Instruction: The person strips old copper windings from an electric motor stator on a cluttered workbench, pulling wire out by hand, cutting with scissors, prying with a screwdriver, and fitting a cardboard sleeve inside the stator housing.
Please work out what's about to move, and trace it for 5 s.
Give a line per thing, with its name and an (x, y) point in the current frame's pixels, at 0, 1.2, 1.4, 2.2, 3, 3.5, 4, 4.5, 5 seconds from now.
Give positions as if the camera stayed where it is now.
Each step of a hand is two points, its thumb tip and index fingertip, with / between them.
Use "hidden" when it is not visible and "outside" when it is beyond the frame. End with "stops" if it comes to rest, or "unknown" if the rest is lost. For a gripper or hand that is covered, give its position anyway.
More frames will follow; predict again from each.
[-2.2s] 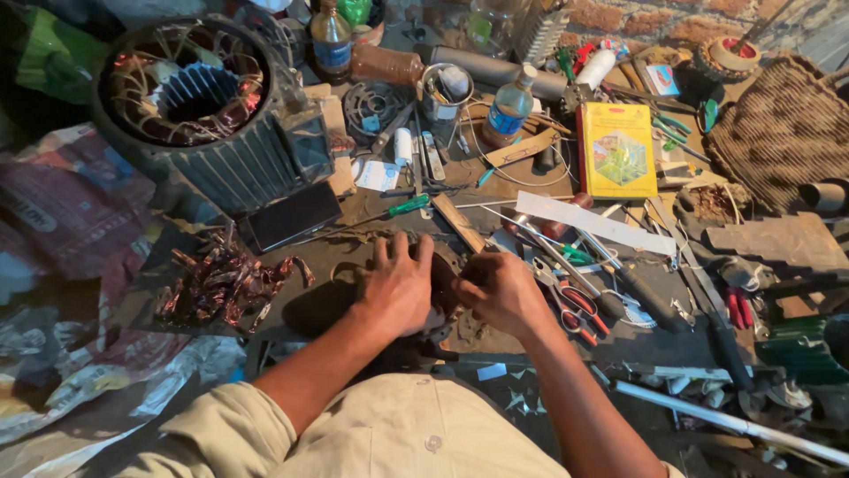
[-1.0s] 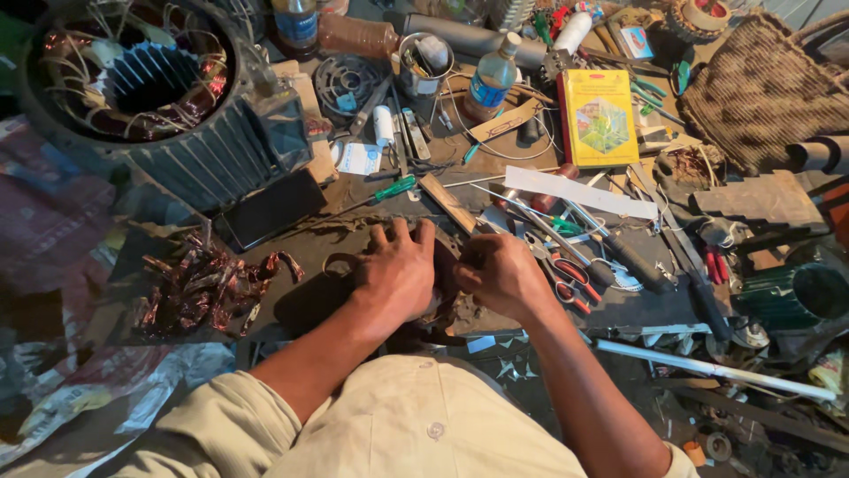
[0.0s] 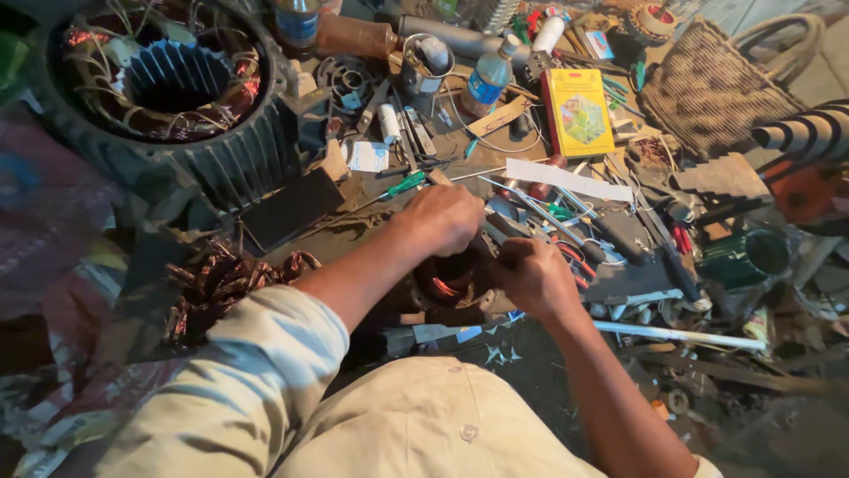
small motor stator with copper windings: (451, 272) (449, 271) (451, 269) (463, 281) (468, 278) (460, 275) (458, 267) (445, 269) (433, 278)
left hand: (461, 228)/(462, 232) (437, 224)/(440, 218) (450, 220)/(449, 217) (486, 216)/(486, 214) (486, 215)/(486, 215) (466, 226)/(461, 219) (444, 223)/(445, 216) (431, 228)/(428, 225) (430, 236)/(416, 224)
right hand: (491, 266)/(501, 269) (471, 239)/(466, 235) (478, 238)/(478, 237) (492, 267)/(498, 276) (500, 259)/(502, 267) (501, 238)/(509, 238) (486, 162)/(494, 159) (458, 208)/(463, 202) (451, 242)/(453, 240)

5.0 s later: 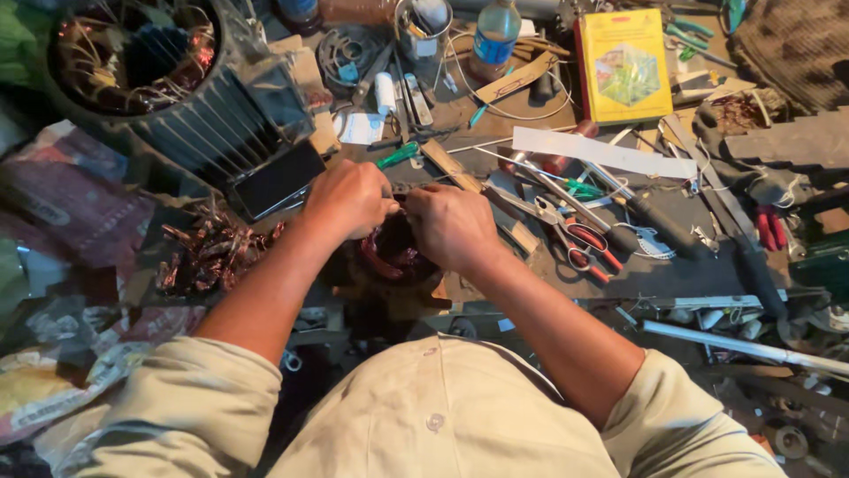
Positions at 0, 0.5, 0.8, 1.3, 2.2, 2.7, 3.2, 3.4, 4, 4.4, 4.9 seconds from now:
small motor stator with copper windings: (395, 252) (394, 241) (396, 243) (401, 237) (389, 236) (391, 237) (401, 238) stops
left hand: (397, 208)/(387, 196) (372, 195)/(367, 192) (361, 205)/(358, 195) (401, 249)/(396, 234) (409, 253)/(404, 254) (420, 293)/(395, 238) (407, 296)/(402, 253) (409, 291)/(402, 254) (401, 268)/(410, 265) (407, 267)/(411, 256) (400, 272)/(404, 258)
right hand: (410, 215)/(416, 213) (434, 225)/(443, 216) (536, 273)/(509, 269) (478, 303)/(481, 286) (506, 291)/(503, 280) (495, 281)/(494, 269) (479, 288)/(481, 278) (480, 291)/(485, 281) (486, 286)/(490, 275) (485, 292)/(487, 278) (415, 273)/(414, 252)

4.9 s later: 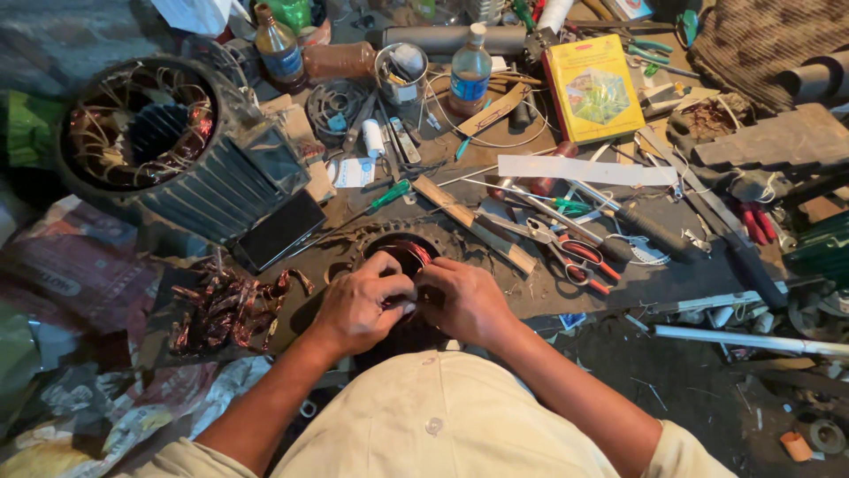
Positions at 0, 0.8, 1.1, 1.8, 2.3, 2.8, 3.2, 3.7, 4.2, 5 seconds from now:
left hand: (406, 308)/(408, 294) (401, 273)/(396, 270) (416, 320)/(397, 280) (411, 326)/(398, 287) (367, 326)/(355, 305) (371, 327)/(356, 303) (340, 263)/(332, 253) (370, 253)/(365, 247) (386, 245)/(381, 242) (418, 253)/(415, 239)
right hand: (420, 308)/(417, 287) (426, 243)/(436, 259) (457, 269)/(459, 269) (485, 308)/(488, 301) (524, 310)/(526, 306) (526, 323)/(527, 315) (536, 304)/(536, 298) (523, 313)/(527, 306) (506, 327)/(511, 322) (429, 262)/(444, 259)

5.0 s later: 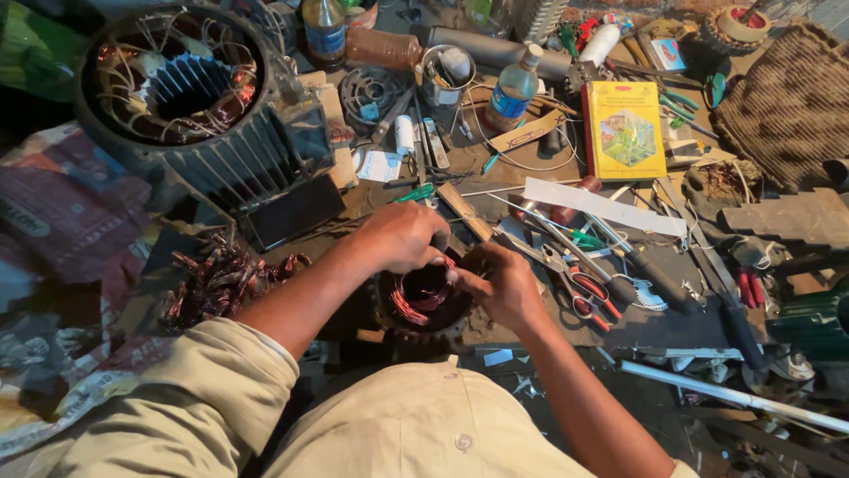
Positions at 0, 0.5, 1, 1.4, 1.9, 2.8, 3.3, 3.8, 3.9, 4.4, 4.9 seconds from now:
small motor stator with copper windings: (422, 292) (424, 291) (425, 290) (434, 287) (442, 288) (470, 297) (473, 295) (481, 297) stops
scissors with red and black handles: (570, 279) (570, 279) (564, 271) (565, 267) (602, 272) (624, 303) (613, 297) (601, 295) stops
left hand: (439, 263)/(438, 248) (436, 262)/(440, 245) (426, 260)/(427, 244) (438, 268)/(421, 222) (441, 258)/(435, 238) (478, 272)/(462, 237) (483, 266)/(465, 236) (493, 264)/(471, 231) stops
right hand: (450, 275)/(464, 273) (447, 268)/(457, 274) (547, 288)/(547, 274) (582, 296)/(573, 269) (616, 293)/(623, 290) (686, 387)/(707, 361) (673, 376)/(688, 333) (656, 375)/(682, 336) (646, 372)/(670, 334) (654, 372)/(677, 331) (642, 377)/(671, 341)

